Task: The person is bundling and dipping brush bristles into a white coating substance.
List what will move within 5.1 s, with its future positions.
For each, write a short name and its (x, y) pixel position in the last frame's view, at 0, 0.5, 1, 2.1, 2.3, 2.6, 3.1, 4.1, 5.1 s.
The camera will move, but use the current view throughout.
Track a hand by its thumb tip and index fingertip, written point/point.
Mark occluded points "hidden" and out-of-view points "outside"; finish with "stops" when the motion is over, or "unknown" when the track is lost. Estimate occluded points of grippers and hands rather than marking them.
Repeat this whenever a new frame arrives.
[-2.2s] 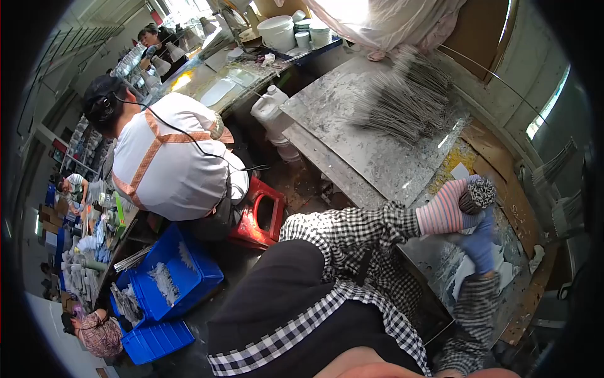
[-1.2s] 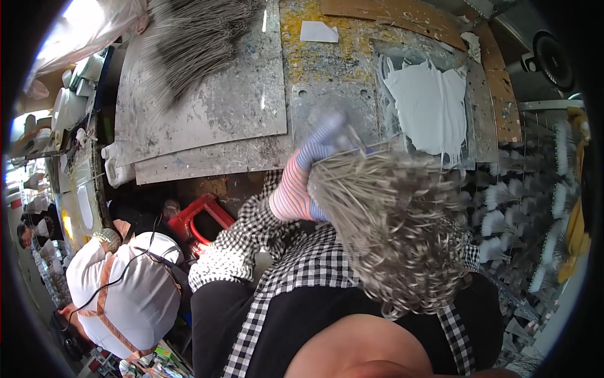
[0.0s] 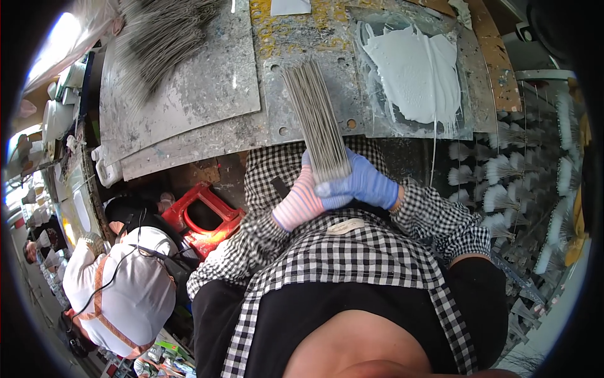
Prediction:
bundle of thin wire brushes: (317, 123) (314, 121) (302, 165) (318, 52) (337, 23) (325, 96) (357, 91) (412, 86) (412, 89)
left hand: (312, 154)/(343, 157) (343, 179)/(348, 164) (298, 202)/(306, 112) (349, 50)/(334, 34) (391, 35)/outside (357, 47)/(370, 38) (364, 46)/(372, 38) (440, 72)/(442, 62) (445, 82)/(449, 73)
right hand: (322, 191)/(318, 153) (323, 182)/(317, 154) (326, 215)/(313, 190) (291, 93)/(296, 52) (293, 75)/(298, 44) (306, 84)/(316, 43) (298, 90)/(302, 67) (394, 78)/(410, 61) (397, 78)/(412, 60)

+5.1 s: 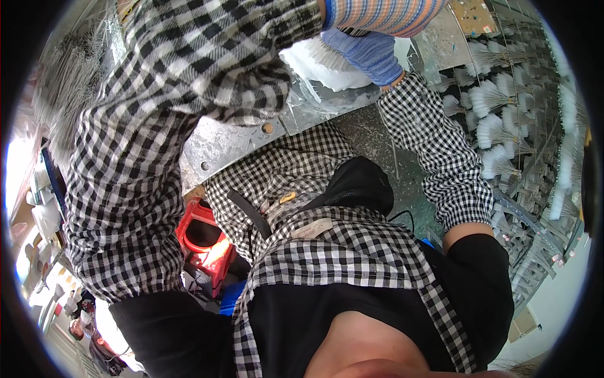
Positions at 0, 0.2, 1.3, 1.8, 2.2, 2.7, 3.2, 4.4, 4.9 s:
bundle of thin wire brushes: (338, 49) (342, 48) (373, 20) (162, 119) (176, 44) (80, 73) (150, 118) (190, 109) (211, 89)
left hand: (376, 26)/(381, 10) (381, 25)/(386, 10) (406, 66)/outside (203, 119)/(205, 111) (162, 100)/(151, 88) (106, 70)/(100, 63) (184, 95)/(172, 88) (154, 107)/(217, 53) (259, 109)/(259, 88)
right hand: (316, 42)/(331, 9) (320, 43)/(337, 11) (288, 57)/(284, 25) (201, 45)/(196, 35) (175, 33)/(177, 26) (114, 31)/(107, 58) (142, 44)/(160, 3) unknown

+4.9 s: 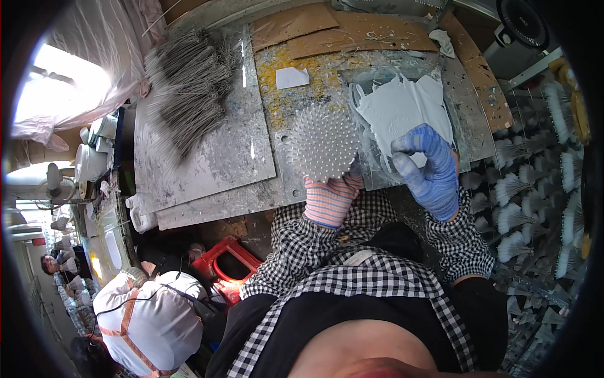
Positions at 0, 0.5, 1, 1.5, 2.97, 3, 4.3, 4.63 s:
bundle of thin wire brushes: (323, 142) (327, 144) (334, 161) (319, 151) (347, 139) (346, 137) (347, 100) (298, 96)
left hand: (351, 164)/(351, 152) (308, 151)/(325, 133) (322, 191)/(316, 167) (340, 195)/(328, 158) (376, 180)/(366, 141) (377, 180)/(365, 139) (361, 102)/(370, 78) (303, 110)/(319, 85)
right hand: (400, 160)/(401, 149) (395, 164)/(396, 155) (330, 163)/(314, 160) (317, 185)/(311, 159) (333, 181)/(329, 152) (334, 180)/(328, 152) (369, 67)/(341, 59) (415, 134)/(412, 118)

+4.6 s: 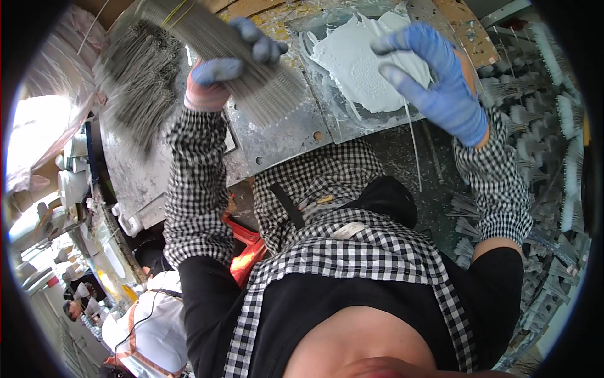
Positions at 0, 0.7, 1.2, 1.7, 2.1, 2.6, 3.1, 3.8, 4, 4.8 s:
bundle of thin wire brushes: (226, 55) (216, 84) (267, 63) (249, 61) (256, 63) (171, 92) (164, 135) (132, 137) (102, 123) (108, 52)
left hand: (234, 69)/(253, 35) (212, 91)/(223, 60) (273, 57)/(280, 36) (269, 64)/(272, 47) (279, 69)/(280, 48) (174, 75)/(180, 68) (140, 157)/(145, 130) (101, 151)/(122, 109) (75, 132)/(94, 96) (84, 45)/(96, 34)
right hand: (388, 71)/(381, 51) (352, 103)/(346, 85) (305, 83)/(307, 70) (313, 77)/(313, 65) (295, 78)/(299, 67) (362, 71)/(359, 52) outside (201, 17)/(196, 7) (116, 38)/(118, 20) (132, 68)/(117, 33)

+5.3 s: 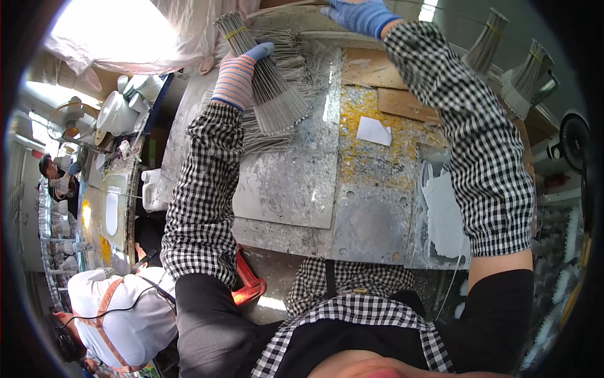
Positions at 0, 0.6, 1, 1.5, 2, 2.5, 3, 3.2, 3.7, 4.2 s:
bundle of thin wire brushes: (260, 74) (268, 87) (407, 54) (452, 55) (468, 83) stops
bundle of thin wire brushes: hidden hidden hidden hidden hidden hidden (260, 153) (258, 171) (256, 177) (245, 241)
long thin metal rod: (349, 5) (352, 14) (391, 11) (420, 6) hidden hidden hidden hidden hidden hidden
left hand: (265, 47)/(263, 49) (290, 61)/(283, 54) (441, 43)/(430, 39) (474, 44)/(453, 21) (474, 97)/(456, 58) (265, 160)/(264, 128) (266, 164)/(266, 136) (266, 178)/(268, 150) (267, 175)/(268, 161) (254, 233)/(254, 222)
right hand: (323, 7)/outside (305, 38)/(307, 23) (485, 22)/outside (523, 39)/(530, 24) (499, 80)/(501, 63) (294, 138)/(290, 131) (268, 116)/(261, 113) (273, 115)/(264, 112) (273, 136)/(269, 133) (267, 168)/(265, 163)

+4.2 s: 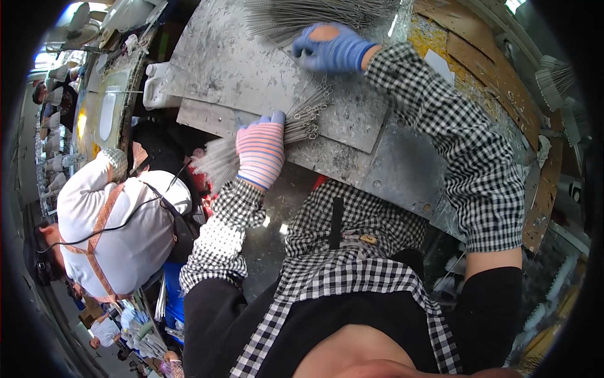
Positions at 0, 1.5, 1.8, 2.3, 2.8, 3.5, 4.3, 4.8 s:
bundle of thin wire brushes: (260, 144) (307, 195) (302, 193) (310, 204) (302, 195) (299, 197) (270, 199) (274, 204)
left hand: (273, 134)/(276, 121) (296, 163)/(299, 137) (283, 164)/(281, 142) (296, 188)/(293, 154) (286, 181)/(278, 155) (302, 195)/(310, 158) (256, 175)/(252, 162) (253, 175)/(249, 164)
right hand: (307, 58)/(306, 52) (369, 205)/(366, 201) (359, 208)/(363, 198) (360, 212)/(358, 217) (389, 210)/(381, 213) (408, 234)/(413, 230) (371, 216)/(369, 210) (329, 203)/(330, 187)

